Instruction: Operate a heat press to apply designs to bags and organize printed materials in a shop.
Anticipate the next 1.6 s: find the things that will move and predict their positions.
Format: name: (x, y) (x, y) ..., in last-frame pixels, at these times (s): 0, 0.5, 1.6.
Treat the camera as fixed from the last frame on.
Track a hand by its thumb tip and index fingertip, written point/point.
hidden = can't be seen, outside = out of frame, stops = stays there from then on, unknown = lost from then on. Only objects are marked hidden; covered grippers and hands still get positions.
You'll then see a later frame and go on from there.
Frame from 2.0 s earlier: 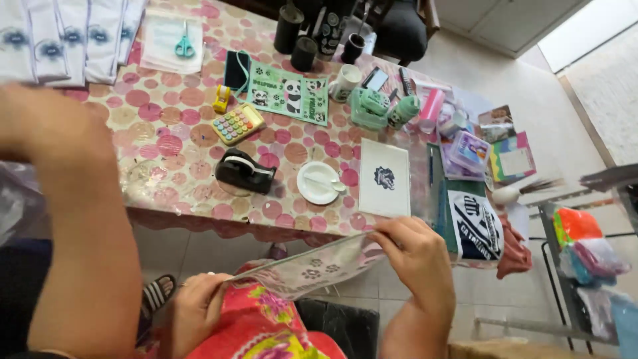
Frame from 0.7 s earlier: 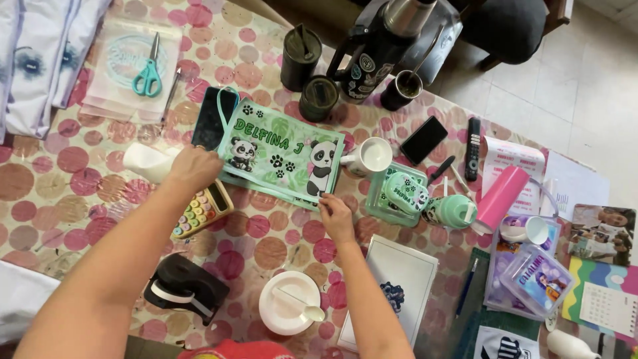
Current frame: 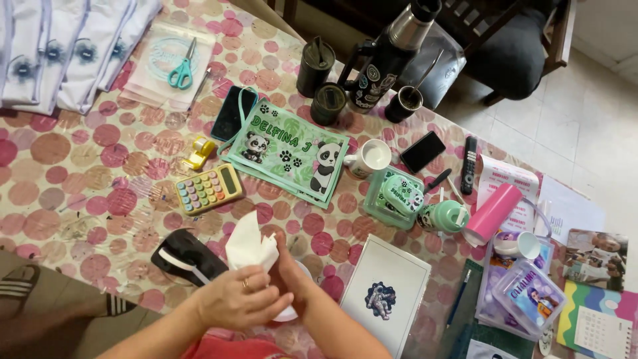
white transfer paper sheet: (249, 243) (163, 340) outside
left hand: (278, 297)/(288, 292) outside outside
right hand: (281, 233)/(237, 256) (175, 304)/(171, 324) outside

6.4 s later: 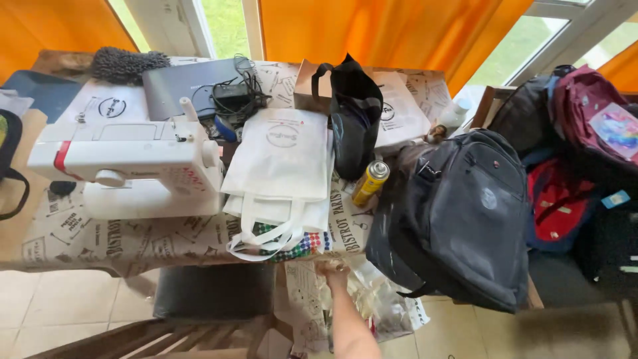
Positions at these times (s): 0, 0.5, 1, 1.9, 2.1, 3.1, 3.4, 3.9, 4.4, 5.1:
cardboard scrap box covered in drawings: (371, 304) (371, 304) (371, 304) (371, 304) (371, 304) (370, 279) (365, 281) (360, 274) (358, 274) (363, 284)
small crumpled beige paper wad: hidden hidden hidden hidden hidden (285, 275) (285, 275) (285, 275) (280, 286) (391, 255)

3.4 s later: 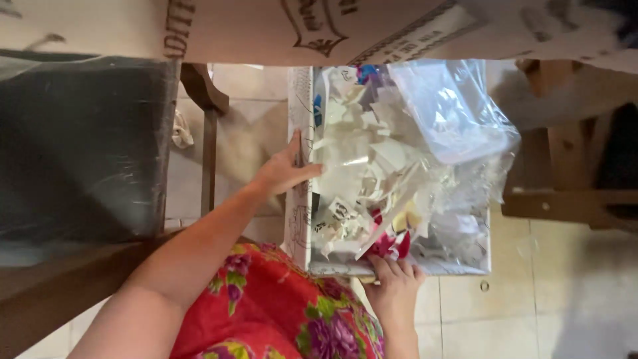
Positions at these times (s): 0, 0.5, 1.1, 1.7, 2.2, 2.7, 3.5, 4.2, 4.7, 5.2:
cardboard scrap box covered in drawings: (392, 172) (379, 160) (376, 158) (375, 173) (379, 184) (369, 190) (376, 212) stops
small crumpled beige paper wad: (181, 130) (181, 130) (173, 128) (497, 123) hidden hidden hidden hidden hidden hidden
left hand: (320, 165)/(296, 125) (192, 136)/(168, 128) (173, 123)/(168, 117) (477, 137)/(470, 106) (342, 176)/(388, 146) (370, 196)/(388, 156) outside/(418, 357) outside/(492, 351) (516, 358)/(505, 341) (516, 354)/(505, 335)
right hand: (366, 273)/(368, 257) (372, 282)/(374, 263) (365, 271)/(367, 258) (351, 271)/(367, 263) (359, 259)/(359, 253) (354, 255)/(352, 254) outside (468, 292)/(470, 288) (495, 254)/(507, 253) (463, 208)/(465, 204)

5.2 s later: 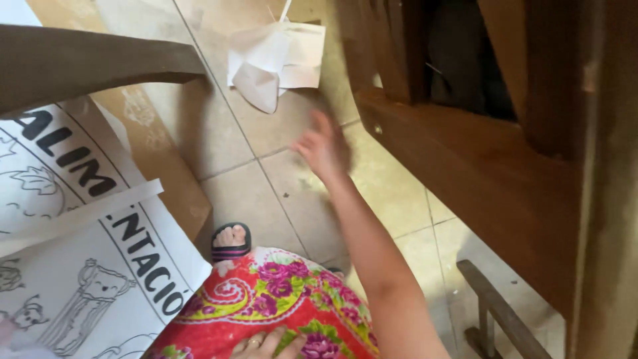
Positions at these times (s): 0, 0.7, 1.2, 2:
folded white paper scrap: (274, 62) (275, 88) (247, 205) (257, 209)
left hand: outside/(300, 336) (282, 353)/(282, 321) outside/(286, 348) outside
right hand: (299, 141)/(307, 131) (279, 93)/(284, 69) (224, 208)/(214, 191) (233, 216)/(228, 209)

